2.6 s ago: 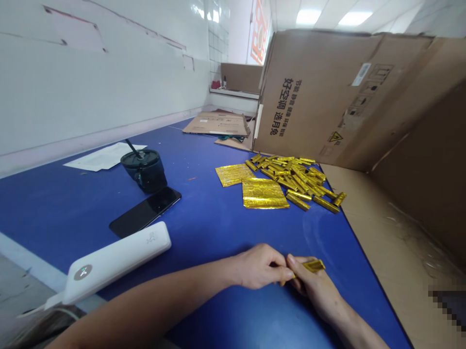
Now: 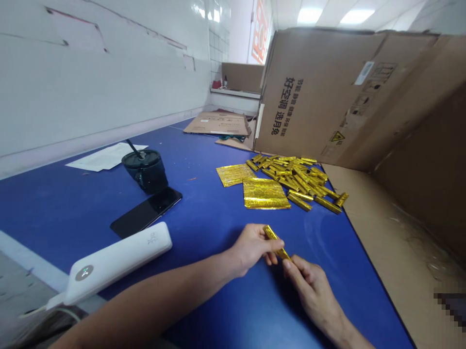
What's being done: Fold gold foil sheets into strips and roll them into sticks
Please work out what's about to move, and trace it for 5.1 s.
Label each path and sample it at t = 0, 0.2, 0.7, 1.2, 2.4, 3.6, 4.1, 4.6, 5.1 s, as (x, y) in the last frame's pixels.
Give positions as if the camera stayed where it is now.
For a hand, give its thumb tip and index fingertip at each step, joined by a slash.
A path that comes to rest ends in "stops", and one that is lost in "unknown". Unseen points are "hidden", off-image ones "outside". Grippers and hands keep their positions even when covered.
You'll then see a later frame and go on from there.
folded gold foil strip: (277, 243) (279, 246) (283, 257) (278, 246) (280, 252) (284, 259) (282, 249) stops
left hand: (290, 244)/(281, 247) (281, 229)/(273, 237) (287, 244)/(281, 256) (275, 225)/(273, 237) (276, 238)/(280, 236) (284, 254)/(279, 265) (277, 235)/(270, 246) (281, 258)/(278, 268) (275, 241)/(271, 252)

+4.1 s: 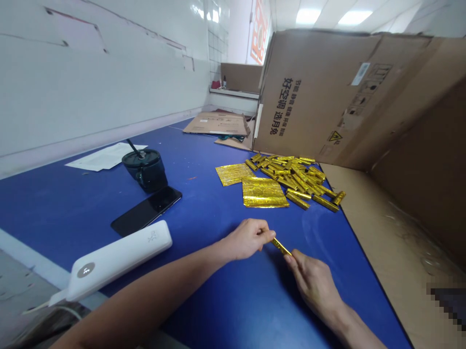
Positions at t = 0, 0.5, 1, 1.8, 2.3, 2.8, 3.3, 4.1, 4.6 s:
folded gold foil strip: (280, 246) (280, 247) (279, 247) (282, 258) (277, 239) (272, 223) (280, 246) (278, 250) (281, 255)
left hand: (276, 232)/(269, 244) (280, 255)/(277, 265) (274, 238)/(270, 249) (280, 255)/(277, 266) (281, 253)/(276, 266) (258, 210)/(253, 223) (271, 231)/(267, 241) (273, 241)/(268, 251) (278, 250)/(275, 259)
right hand: (287, 256)/(293, 274) (280, 260)/(281, 274) (286, 256)/(295, 277) (281, 260)/(290, 281) (279, 260)/(284, 280) (295, 246)/(297, 264) (288, 255)/(293, 275) (291, 250)/(295, 272) (284, 260)/(290, 278)

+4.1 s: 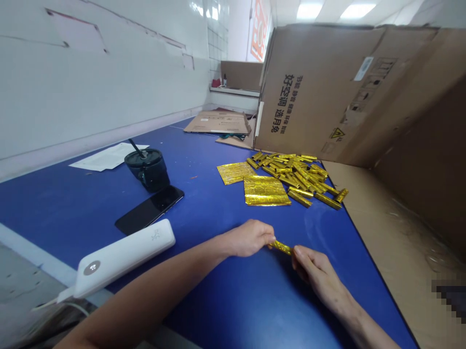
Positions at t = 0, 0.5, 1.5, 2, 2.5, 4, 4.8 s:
folded gold foil strip: (280, 247) (283, 253) (276, 251) (280, 237) (280, 245) (286, 245) (287, 239)
left hand: (275, 239)/(271, 249) (280, 248)/(278, 257) (284, 256)/(281, 265) (269, 228)/(266, 238) (277, 240)/(273, 248) (279, 231)/(274, 234) (277, 233)/(280, 238)
right hand: (294, 247)/(297, 269) (287, 257)/(293, 275) (284, 261)/(291, 279) (294, 246)/(297, 262) (291, 251)/(294, 269) (294, 243)/(296, 258) (301, 241)/(306, 236)

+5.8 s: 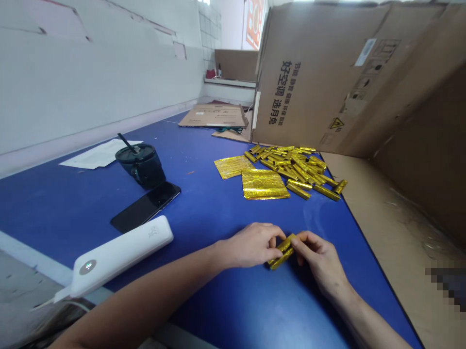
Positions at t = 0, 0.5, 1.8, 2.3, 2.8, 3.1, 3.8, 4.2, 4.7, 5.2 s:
folded gold foil strip: (282, 251) (282, 252) (285, 263) (288, 259) (291, 255) (291, 254) (283, 241) (281, 238) (283, 236) (284, 234)
left hand: (281, 254)/(287, 244) (276, 247)/(284, 247) (281, 256)/(295, 241) (282, 261)/(300, 244) (281, 264)/(308, 240) (281, 264)/(307, 240) (280, 251)/(291, 236) (280, 248)/(288, 234) (281, 249)/(290, 228) (281, 247)/(294, 232)
right hand: (290, 239)/(292, 246) (289, 242)/(288, 237) (290, 238)/(292, 241) (295, 234)/(300, 246) (300, 234)/(307, 246) (298, 231)/(303, 243) (289, 244)/(287, 236) (287, 250)/(280, 235) (288, 251)/(282, 237) (290, 250)/(285, 238)

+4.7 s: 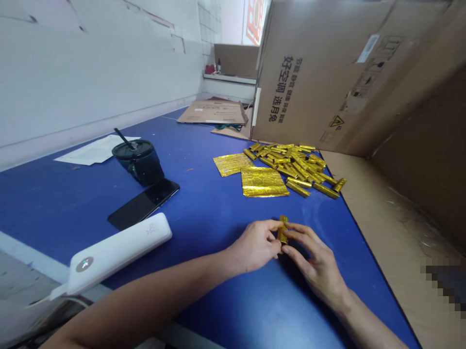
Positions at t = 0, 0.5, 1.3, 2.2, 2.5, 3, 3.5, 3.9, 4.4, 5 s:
folded gold foil strip: (282, 234) (283, 232) (282, 233) (284, 220) (283, 227) (285, 238) (282, 241) (287, 242) (283, 248) (281, 254)
left hand: (280, 247)/(289, 226) (280, 244)/(294, 229) (277, 224)/(276, 213) (272, 216)/(267, 218) (273, 218)/(269, 221) (286, 239)/(287, 231) (280, 237)/(285, 237) (285, 242)/(292, 247) (284, 244)/(291, 248) (277, 242)/(285, 247)
right hand: (287, 248)/(282, 234) (289, 247)/(284, 236) (294, 248)/(287, 239) (306, 234)/(306, 224) (297, 238)/(294, 240) (296, 237)/(294, 246) (297, 240)/(292, 245) (291, 238)/(291, 242) (290, 238)/(291, 246) (289, 239)/(292, 248)

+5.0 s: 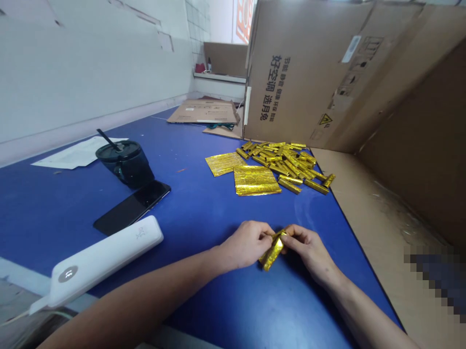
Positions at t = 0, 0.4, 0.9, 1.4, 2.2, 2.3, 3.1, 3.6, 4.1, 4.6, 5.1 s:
folded gold foil strip: (274, 250) (277, 243) (275, 249) (279, 242) (281, 241) (281, 240) (279, 233) (281, 232) (279, 228) (275, 230) (272, 232)
left hand: (269, 239)/(277, 243) (277, 247)/(283, 247) (267, 245)/(281, 248) (274, 247)/(284, 252) (274, 253)/(288, 251) (277, 250)/(289, 249) (268, 231)/(276, 227) (275, 229)/(275, 225) stops
right hand: (280, 235)/(284, 244) (282, 231)/(286, 240) (283, 233)/(288, 239) (287, 229)/(289, 233) (289, 225)/(293, 232) (289, 225)/(292, 232) (285, 232)/(287, 226) (288, 232)/(286, 227) (287, 234)/(287, 222) (290, 231)/(284, 227) (286, 232)/(280, 227)

